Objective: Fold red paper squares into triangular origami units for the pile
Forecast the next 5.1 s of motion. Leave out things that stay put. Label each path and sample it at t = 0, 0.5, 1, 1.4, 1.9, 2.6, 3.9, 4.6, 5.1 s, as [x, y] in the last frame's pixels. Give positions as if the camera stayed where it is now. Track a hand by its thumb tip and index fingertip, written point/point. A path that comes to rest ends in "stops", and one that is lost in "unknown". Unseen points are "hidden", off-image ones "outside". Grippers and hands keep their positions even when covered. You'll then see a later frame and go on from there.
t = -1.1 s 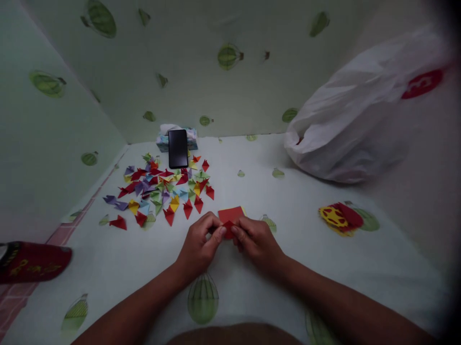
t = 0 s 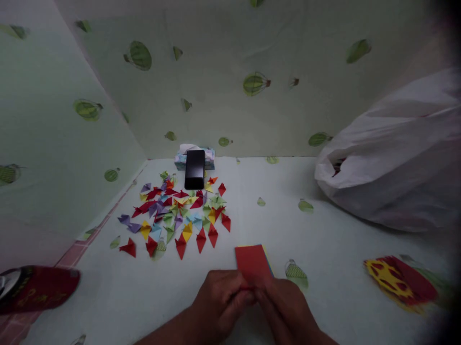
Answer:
red paper square being folded: [250, 287] [272, 256] [276, 256] [274, 255] [273, 253] [272, 251] hidden [270, 253] [269, 250]
folded red origami unit: [218, 212] [218, 212] [214, 210] [210, 209] [204, 207] [171, 256] [169, 260] [119, 237] [125, 231]
left hand: [254, 296]/[248, 307] [226, 260]/[226, 276] [233, 248]/[227, 252] [217, 210]/[217, 210] [202, 209]/[204, 211] [162, 270]/[170, 265] [160, 259]/[162, 263] [117, 233]/[123, 235] [118, 226]/[119, 221]
right hand: [262, 292]/[258, 309] [279, 258]/[280, 275] [285, 257]/[286, 276] [284, 255]/[287, 274] [282, 254]/[283, 270] [277, 252]/[281, 269] unknown

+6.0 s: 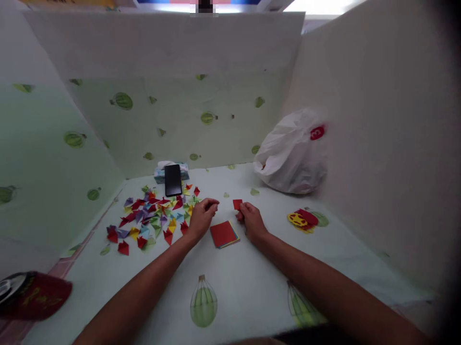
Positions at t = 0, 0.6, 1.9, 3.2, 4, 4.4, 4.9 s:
red paper square being folded: [238, 204] [219, 202] [220, 205] stops
right hand: [238, 202]/[235, 207] [220, 200]/[225, 208] [224, 203]/[225, 209] [223, 204]/[225, 209] stops

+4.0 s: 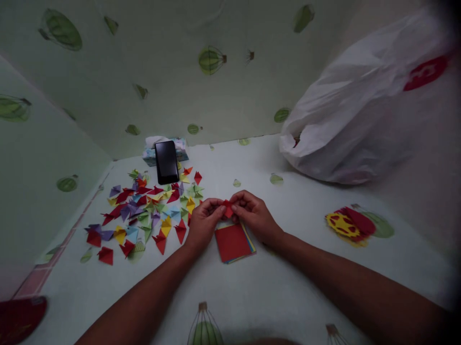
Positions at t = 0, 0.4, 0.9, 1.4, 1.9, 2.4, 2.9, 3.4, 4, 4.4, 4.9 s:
right hand: [230, 206]/[231, 204] [231, 207]/[231, 205] [232, 205]/[231, 206] [237, 207]/[232, 201] [232, 210]/[230, 211] [235, 207]/[233, 210] [234, 209]/[233, 212] [235, 209]/[234, 214] [235, 209]/[233, 206] [235, 210]/[233, 209] [233, 211]/[232, 212]

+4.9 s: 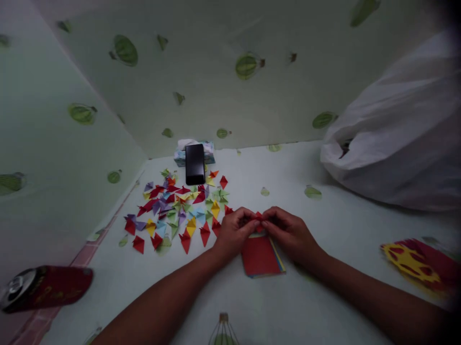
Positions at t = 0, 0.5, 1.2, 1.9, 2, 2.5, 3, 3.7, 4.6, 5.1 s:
left hand: [260, 222]/[257, 221] [258, 221]/[255, 221] [265, 225]/[260, 212] [261, 221]/[258, 212] [261, 221]/[262, 219] [258, 219]/[257, 219] [258, 218]/[255, 218] stops
right hand: [261, 222]/[260, 223] [261, 221]/[259, 223] [265, 214]/[268, 214] [264, 215]/[267, 216] [265, 214]/[267, 216] [265, 215]/[269, 218] [265, 215]/[269, 219] stops

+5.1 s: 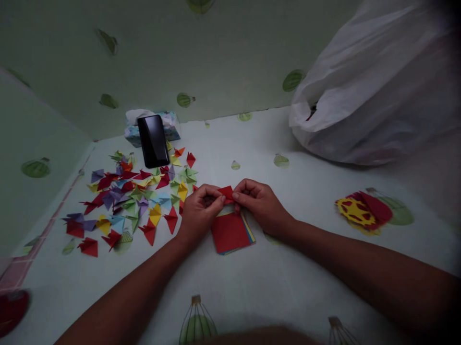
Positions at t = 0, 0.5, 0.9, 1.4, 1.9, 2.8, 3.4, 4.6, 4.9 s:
left hand: [225, 196]/[221, 199] [223, 195]/[218, 199] [224, 196]/[220, 199] [226, 195]/[222, 197] [224, 195]/[220, 199] [223, 195]/[219, 199] [223, 194]/[220, 196] [225, 195]/[214, 194] [226, 196]/[213, 185]
right hand: [230, 194]/[238, 199] [231, 196]/[235, 191] [231, 197]/[235, 191] [233, 194]/[239, 189] [231, 196]/[237, 191] [232, 198]/[237, 190] [232, 198]/[236, 192] [232, 198]/[240, 192] [233, 197]/[241, 191]

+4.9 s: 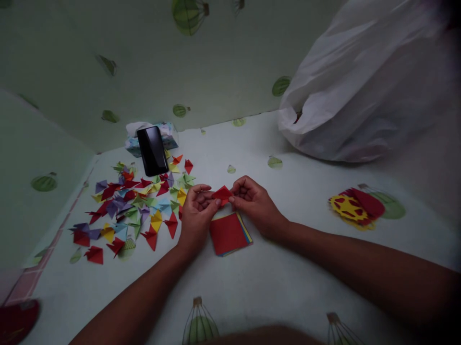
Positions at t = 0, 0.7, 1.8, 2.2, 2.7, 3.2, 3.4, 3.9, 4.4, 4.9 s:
left hand: [221, 199]/[209, 189] [222, 199]/[217, 199] [226, 203]/[223, 204] [225, 204]/[222, 206] [223, 203]/[219, 206] [224, 202]/[218, 205] [225, 202]/[215, 204] [223, 200]/[211, 188] stops
right hand: [228, 200]/[235, 194] [228, 200]/[233, 193] [230, 197]/[235, 194] [229, 198]/[234, 195] [227, 202]/[232, 193] [228, 201]/[233, 194] [229, 200]/[233, 196] [230, 196]/[232, 192] [225, 197]/[231, 204] [228, 193]/[233, 200]

